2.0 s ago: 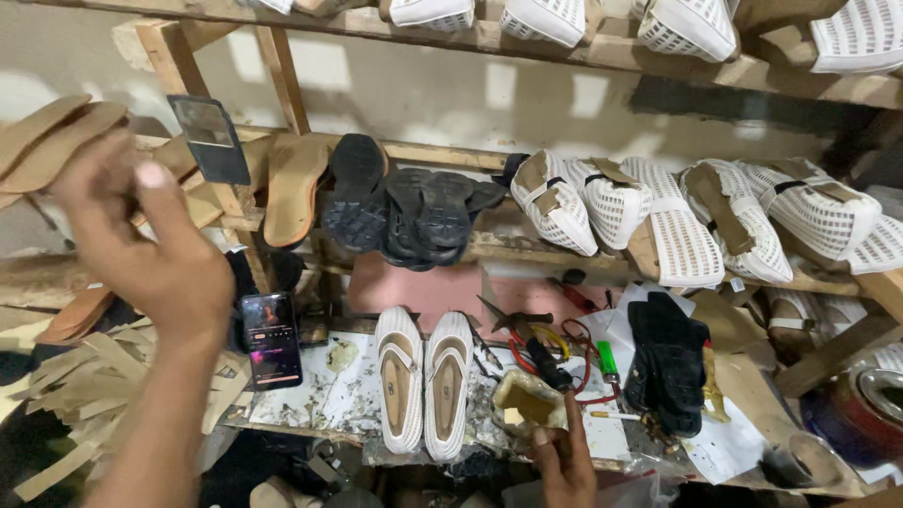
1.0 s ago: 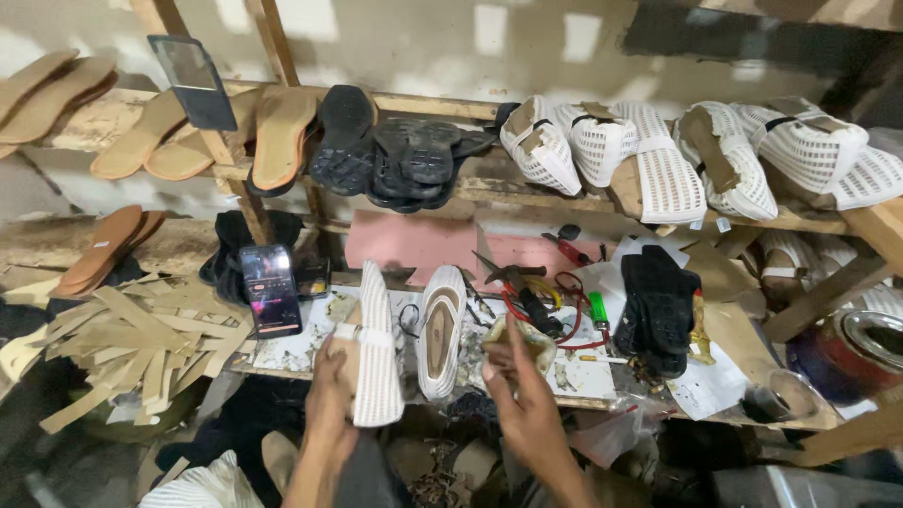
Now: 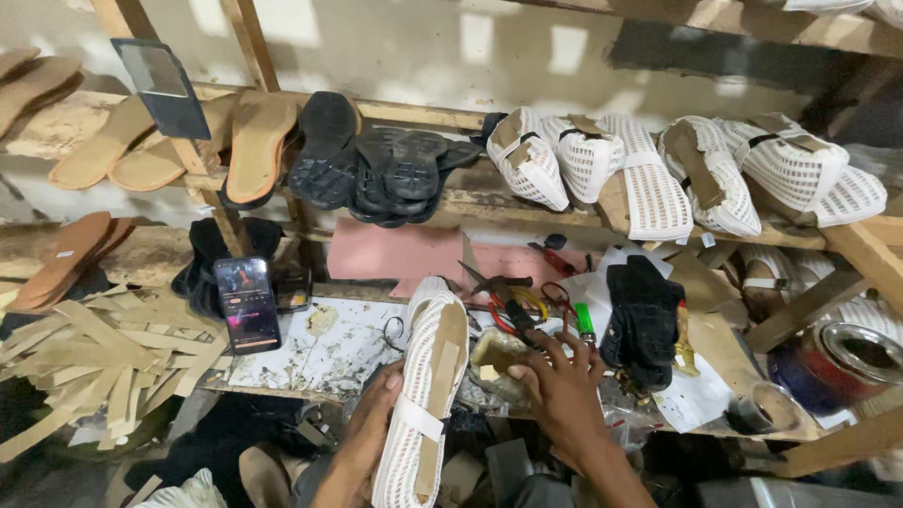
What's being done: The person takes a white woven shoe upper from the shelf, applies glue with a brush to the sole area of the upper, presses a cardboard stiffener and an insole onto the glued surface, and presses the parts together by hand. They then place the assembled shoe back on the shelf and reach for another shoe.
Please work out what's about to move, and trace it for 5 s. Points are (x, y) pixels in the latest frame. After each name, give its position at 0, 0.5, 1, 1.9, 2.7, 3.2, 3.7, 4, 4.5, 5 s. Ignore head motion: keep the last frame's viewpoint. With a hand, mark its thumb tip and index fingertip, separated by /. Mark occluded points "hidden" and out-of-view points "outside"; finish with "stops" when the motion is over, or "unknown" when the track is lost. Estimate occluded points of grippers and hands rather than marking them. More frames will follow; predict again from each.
white woven shoe: (423, 402) (423, 404) (420, 405) (424, 413) (421, 408) (411, 389) (425, 385) (428, 381) (420, 381) (427, 397)
left hand: (392, 375)/(419, 366) (413, 375)/(428, 361) (414, 371)/(424, 360) (425, 375)/(439, 364) (411, 367)/(433, 370) (400, 356)/(412, 346) (415, 352)/(424, 338) (422, 346)/(426, 335) (421, 349)/(424, 335) (425, 358)/(444, 363)
right hand: (515, 377)/(516, 361) (497, 381)/(502, 356) (507, 378)/(495, 380) (491, 412)/(459, 388) (490, 414)/(455, 382) (505, 372)/(508, 363) (478, 423)/(450, 382) (481, 420)/(446, 381) (477, 430)/(438, 413) (487, 418)/(442, 395)

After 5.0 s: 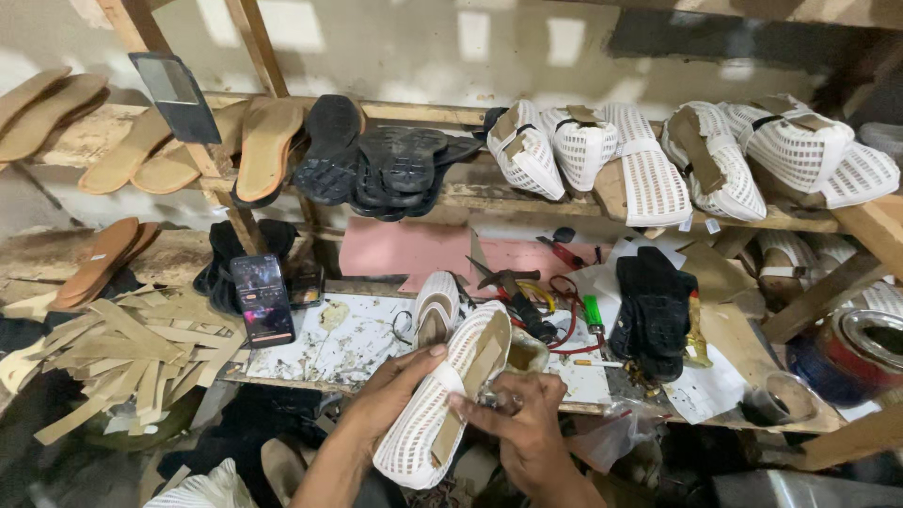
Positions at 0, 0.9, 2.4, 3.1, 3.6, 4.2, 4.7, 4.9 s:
white woven shoe: (443, 395) (434, 367) (445, 368) (448, 337) (436, 386) (438, 396) (449, 400) (456, 398)
left hand: (438, 355)/(459, 361) (424, 338)/(433, 329) (440, 335)/(450, 328) (427, 367)/(444, 341) (377, 334)/(422, 323) (406, 352)/(436, 347) (425, 356)/(449, 351) (436, 357)/(453, 350)
right hand: (503, 414)/(455, 391) (514, 377)/(501, 376) (499, 417)/(461, 388) (450, 370)/(524, 297) (506, 373)/(515, 349) (528, 365)/(510, 357) (504, 416)/(492, 342) (502, 413)/(502, 336)

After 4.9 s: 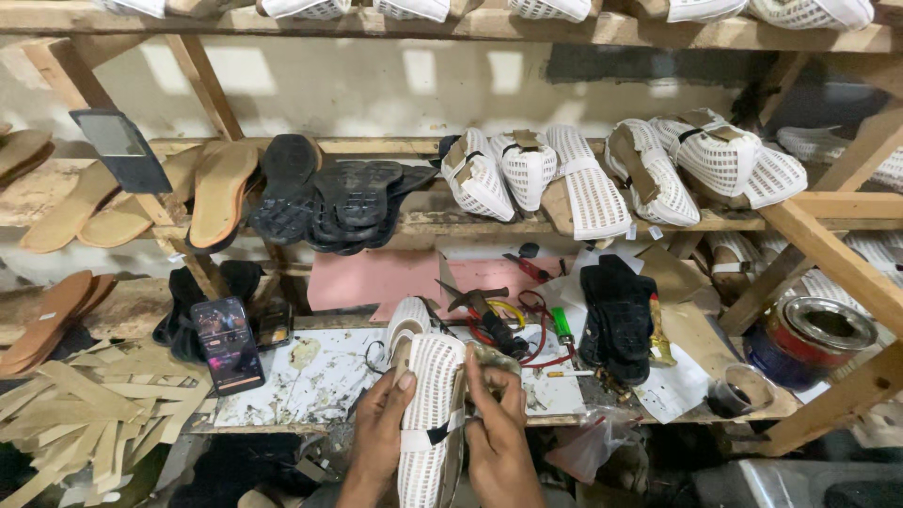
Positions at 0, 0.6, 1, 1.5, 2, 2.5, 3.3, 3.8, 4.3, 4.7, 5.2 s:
white woven shoe: (432, 421) (433, 421) (430, 426) (417, 430) (408, 425) (411, 417) (431, 420) (427, 416) (406, 428) (406, 424) (414, 410)
left hand: (408, 381)/(426, 373) (413, 375)/(430, 373) (417, 374)/(438, 380) (409, 382)/(437, 385) (392, 380)/(424, 389) (398, 376)/(412, 354) (425, 376)/(425, 347) (422, 374)/(411, 342) (398, 401)/(416, 377) (392, 371)/(426, 383) (395, 371)/(395, 351)
right hand: (477, 430)/(469, 354) (502, 411)/(467, 362) (516, 400)/(464, 369) (501, 410)/(457, 381) (486, 407)/(460, 371) (502, 374)/(495, 379) (501, 404)/(465, 358) (498, 433)/(460, 393) (497, 404)/(453, 366) (484, 429)/(438, 387) (488, 384)/(496, 373)

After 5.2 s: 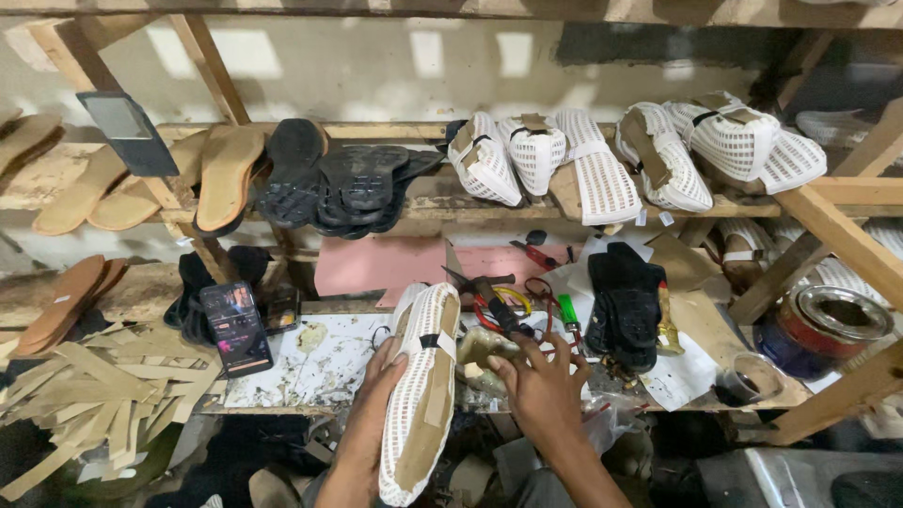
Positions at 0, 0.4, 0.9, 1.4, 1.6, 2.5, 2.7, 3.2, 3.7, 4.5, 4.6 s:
left hand: (401, 356)/(401, 337) (419, 365)/(407, 338) (416, 360)/(410, 332) (416, 358)/(411, 331) (418, 362)/(417, 335) (394, 357)/(398, 343) (399, 356)/(395, 341) (410, 355)/(406, 337) stops
right hand: (493, 370)/(501, 360) (469, 426)/(457, 366) (478, 417)/(450, 375) (460, 450)/(423, 425) (475, 430)/(442, 390) (491, 370)/(499, 362) (489, 381)/(477, 379) (470, 419)/(437, 379) (459, 441)/(426, 408) (456, 429)/(423, 408) (452, 439)/(417, 422)

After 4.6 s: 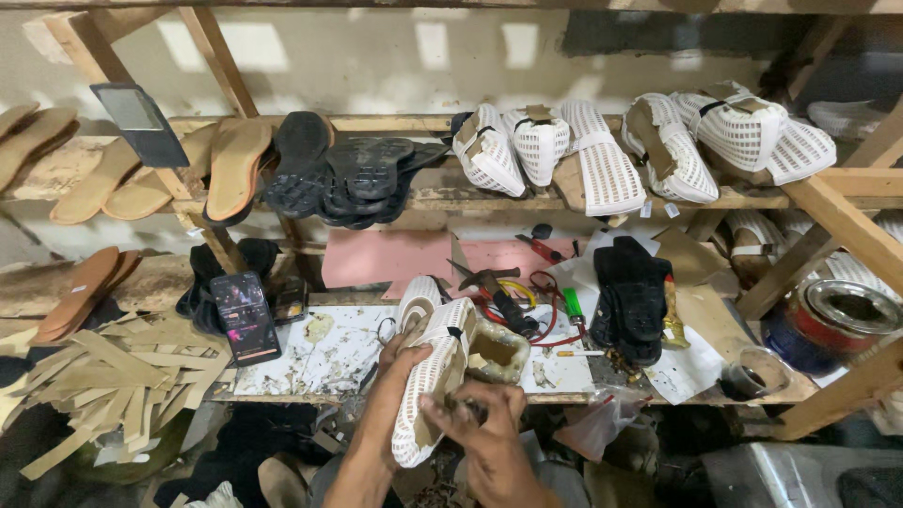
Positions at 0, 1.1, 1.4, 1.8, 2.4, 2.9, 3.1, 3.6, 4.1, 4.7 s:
white woven shoe: (432, 381) (432, 368) (433, 368) (433, 368) (431, 367) (433, 363) (434, 346) (432, 295) (423, 363) (442, 376)
left hand: (422, 347)/(421, 332) (421, 333)/(421, 326) (421, 336)/(405, 322) (422, 334)/(403, 324) (418, 331)/(423, 329) (414, 328)/(424, 319) (408, 312)/(439, 312) (439, 337)/(409, 302) (410, 366)/(398, 326) (465, 420)/(431, 345)
right hand: (457, 432)/(422, 414) (472, 430)/(435, 388) (473, 426)/(433, 392) (475, 421)/(431, 399) (467, 417)/(425, 408) (473, 406)/(431, 369) (442, 416)/(445, 367) (412, 293)/(472, 197) (485, 362)/(483, 342) (512, 324)/(492, 336)

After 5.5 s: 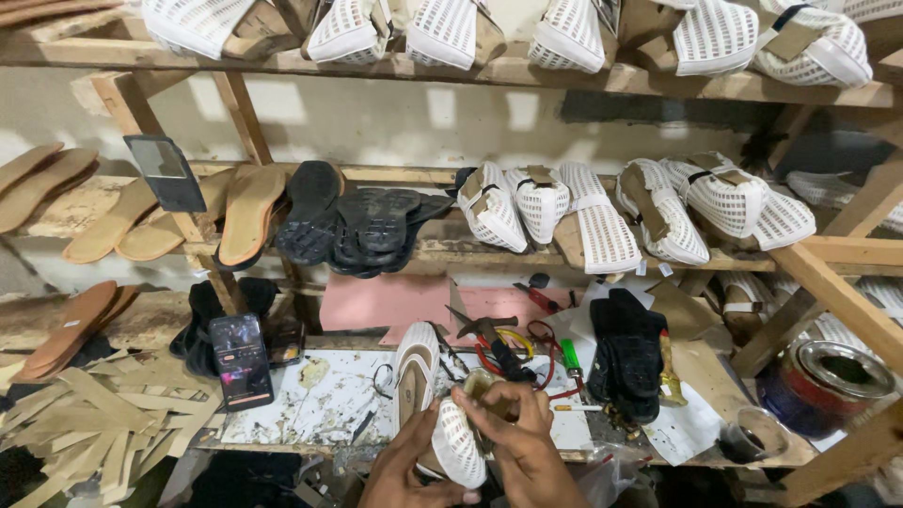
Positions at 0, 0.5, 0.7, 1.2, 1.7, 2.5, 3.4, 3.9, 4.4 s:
white woven shoe: (456, 442) (454, 443) (451, 441) (451, 447) (444, 442) (431, 447) stops
left hand: (467, 495)/(441, 404) (464, 498)/(435, 406) (467, 495)/(435, 403) (467, 500)/(439, 402) (459, 496)/(433, 392) (388, 432)/(442, 435) (419, 431)/(429, 399) (419, 432)/(434, 405) (415, 436)/(434, 409)
right hand: (503, 446)/(459, 401) (508, 437)/(459, 409) (507, 429)/(463, 410) (499, 436)/(455, 407) (487, 435)/(453, 414) (504, 414)/(452, 379) (499, 402)/(505, 400) (503, 431)/(470, 387) (489, 448)/(444, 434)

